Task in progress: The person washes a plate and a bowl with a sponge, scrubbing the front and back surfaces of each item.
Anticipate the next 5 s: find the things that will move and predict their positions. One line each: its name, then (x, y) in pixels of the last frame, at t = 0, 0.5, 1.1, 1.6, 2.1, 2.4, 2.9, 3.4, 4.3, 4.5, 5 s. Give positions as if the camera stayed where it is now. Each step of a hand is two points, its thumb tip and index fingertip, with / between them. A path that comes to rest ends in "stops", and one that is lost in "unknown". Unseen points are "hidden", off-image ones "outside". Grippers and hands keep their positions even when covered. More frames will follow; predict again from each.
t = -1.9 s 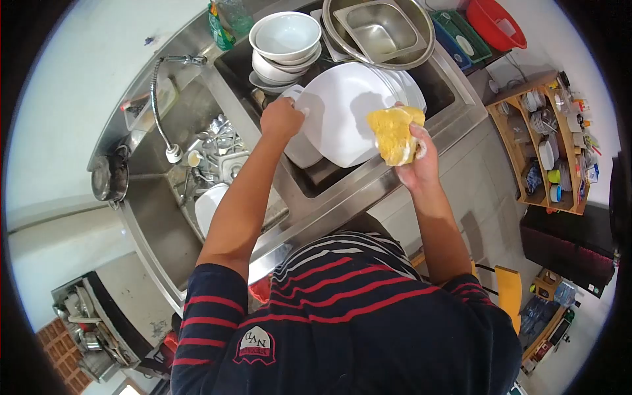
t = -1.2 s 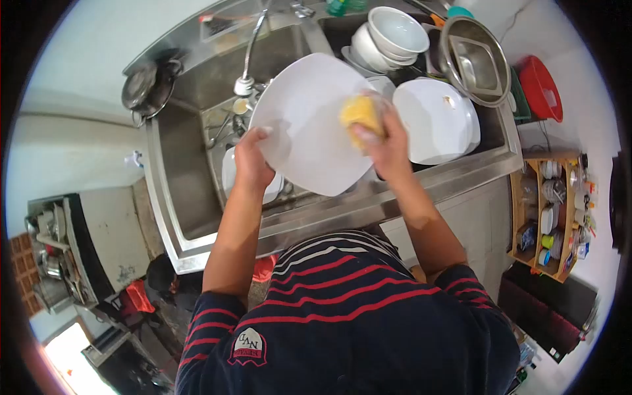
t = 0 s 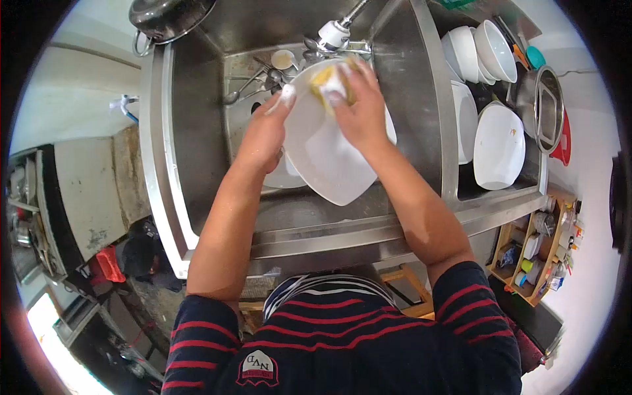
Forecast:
yellow sponge: (332, 85) (335, 89) (316, 117) (342, 101) (324, 127) (342, 85) (295, 141) (304, 118) (292, 162) (296, 173) (403, 63)
white squarish plate: (334, 133) (340, 139) (306, 122) (299, 117) (338, 128) (349, 145) (337, 131) (327, 151) (291, 112) (284, 107) (334, 130)
left hand: (289, 88)/(300, 87) (292, 91)/(300, 90) (248, 79)/(264, 82) (236, 76)/(256, 79) (272, 84)/(293, 84) (299, 91)/(310, 93) (274, 86)/(293, 85) (277, 94)/(295, 95) (224, 80)/(240, 78) (213, 81)/(234, 78) (253, 115)/(264, 91)
right hand: (330, 93)/(341, 67) (335, 97)/(343, 70) (320, 120)/(320, 94) (340, 104)/(344, 80) (330, 139)/(316, 113) (343, 90)/(355, 63) (308, 161)/(294, 130) (321, 128)/(309, 100) (303, 169)/(289, 137) (303, 182)/(289, 149) (403, 91)/(395, 54)

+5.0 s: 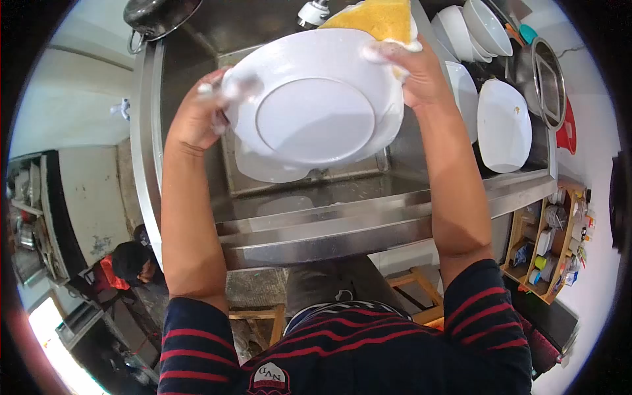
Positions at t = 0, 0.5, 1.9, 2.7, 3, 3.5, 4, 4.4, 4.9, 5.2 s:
yellow sponge: (380, 24) (342, 37) (332, 53) (370, 35) (364, 41) (273, 114) (375, 34) (309, 51) (345, 34) (282, 88)
white squarish plate: (314, 99) (309, 104) (271, 56) (327, 105) (305, 81) (268, 50) (289, 48) (274, 67) (302, 84) (281, 72)
left hand: (228, 87)/(243, 68) (275, 87)/(274, 65) (197, 53)/(199, 49) (276, 87)/(283, 68) (221, 64)/(223, 50) (182, 65)/(193, 54) (230, 73)/(236, 52) (268, 76)/(273, 67) (264, 79)/(275, 72) (239, 63)/(252, 58)
right hand: (382, 49)/(373, 20) (333, 39)/(352, 5) (326, 81)/(328, 46) (371, 39)/(376, 20) (368, 41)/(375, 22) (280, 133)/(267, 100) (374, 35)/(385, 9) (308, 72)/(321, 31) (344, 49)/(353, 19) (289, 110)/(289, 66)

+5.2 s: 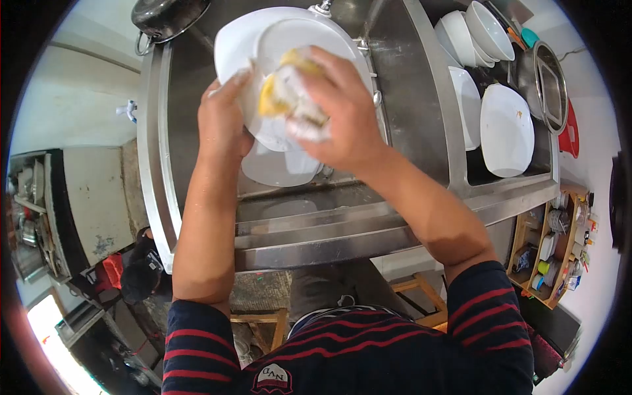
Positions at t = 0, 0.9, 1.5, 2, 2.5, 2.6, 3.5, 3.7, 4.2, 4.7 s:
yellow sponge: (289, 93) (367, 35) (368, 36) (341, 67) (358, 73) (368, 68) (411, 29) (504, 31) (555, 159) (534, 161)
white squarish plate: (291, 77) (306, 81) (329, 101) (245, 35) (230, 87) (252, 143) (285, 142) stops
left hand: (247, 68)/(260, 63) (256, 92)/(264, 80) (298, 119)/(304, 105) (199, 63)/(197, 47) (154, 155)/(147, 133) (193, 175)/(186, 162) (319, 140)/(326, 125) (466, 100)/(479, 88) (478, 119)/(467, 106) (487, 115)/(476, 112)
right hand: (296, 114)/(297, 71) (365, 41)/(375, 14) (367, 47)/(377, 16) (338, 60)/(349, 48) (353, 65)/(370, 48) (363, 62)/(378, 46) (420, 22)/(407, 9) (520, 38)/(504, 14) (562, 164)/(555, 137) (552, 163)/(538, 140)

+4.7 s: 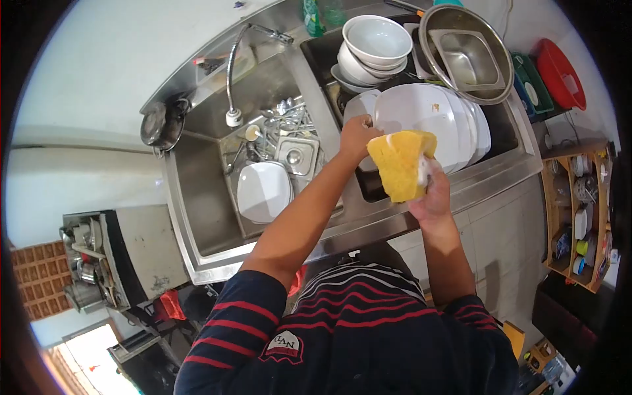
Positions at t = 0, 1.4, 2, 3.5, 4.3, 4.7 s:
yellow sponge: (401, 164) (251, 161) (250, 158) (240, 152) (239, 155) (214, 212)
white squarish plate: (417, 123) (213, 207) (212, 242) (239, 192) (231, 197) (212, 188)
left hand: (381, 130)/(371, 132) (205, 210)/(209, 202) (202, 235)/(206, 230) (224, 185)/(228, 172) (208, 180)/(217, 170) (187, 184)/(197, 174)
right hand: (431, 153)/(407, 138) (250, 163)/(248, 147) (248, 165)/(242, 155) (242, 159)/(241, 142) (241, 162)/(238, 147) (222, 222)/(209, 208)

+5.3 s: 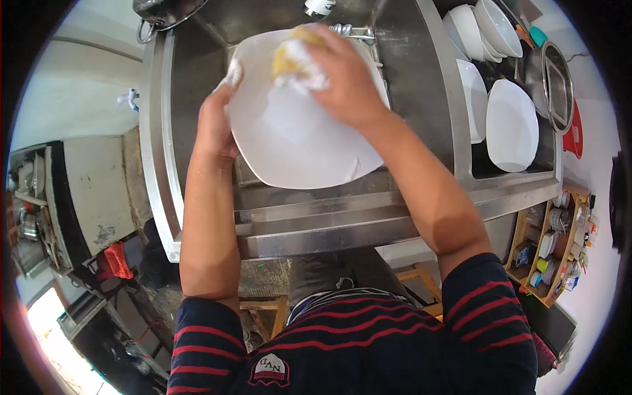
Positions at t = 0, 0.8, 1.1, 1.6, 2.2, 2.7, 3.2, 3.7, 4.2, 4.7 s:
yellow sponge: (297, 61) (330, 70) (301, 113) (283, 86) (276, 81) (370, 50) (343, 66) (301, 95) (357, 63) (289, 97)
white squarish plate: (306, 111) (278, 96) (256, 91) (314, 118) (314, 150) (304, 105) (233, 56) (220, 45) (256, 35) (250, 78)
left hand: (235, 69)/(257, 68) (199, 70)/(221, 62) (194, 69)/(213, 61) (256, 75)/(276, 73) (291, 107)/(299, 83) (271, 85)/(273, 73) (182, 76)/(170, 65) (178, 82)/(157, 77) (207, 69)/(213, 62) (211, 80)/(223, 68)
right hand: (305, 79)/(297, 44) (333, 78)/(334, 48) (306, 123)/(303, 88) (285, 101)/(286, 63) (280, 103)/(278, 63) (367, 35)/(365, 42) (349, 38)/(333, 43) (316, 56)/(295, 61) (319, 58)/(326, 36) (295, 119)/(280, 83)

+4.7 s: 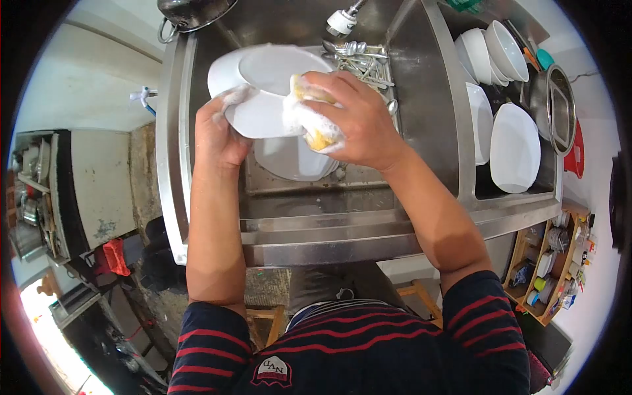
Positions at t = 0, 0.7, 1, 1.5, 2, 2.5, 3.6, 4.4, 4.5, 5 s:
yellow sponge: (312, 115) (317, 119) (352, 67) (394, 62) (360, 69) (353, 75) (334, 77) (302, 135) (316, 124) (357, 63)
white squarish plate: (273, 91) (302, 83) (329, 106) (343, 110) (334, 102) (278, 68) (332, 114) (306, 85) (295, 81) (298, 80)
left hand: (235, 89)/(247, 78) (264, 102)/(263, 74) (317, 134)/(314, 95) (319, 135)/(322, 105) (304, 136)/(311, 96) (239, 93)/(235, 68) (319, 134)/(327, 102) (237, 84)/(253, 74) (226, 79)/(241, 71) (248, 82)/(254, 67)
right hand: (316, 135)/(305, 100) (315, 139)/(310, 82) (338, 82)/(360, 41) (384, 54)/(397, 43) (350, 73)/(366, 39) (335, 81)/(357, 54) (323, 94)/(334, 51) (313, 159)/(292, 133) (323, 147)/(305, 118) (352, 71)/(365, 40)

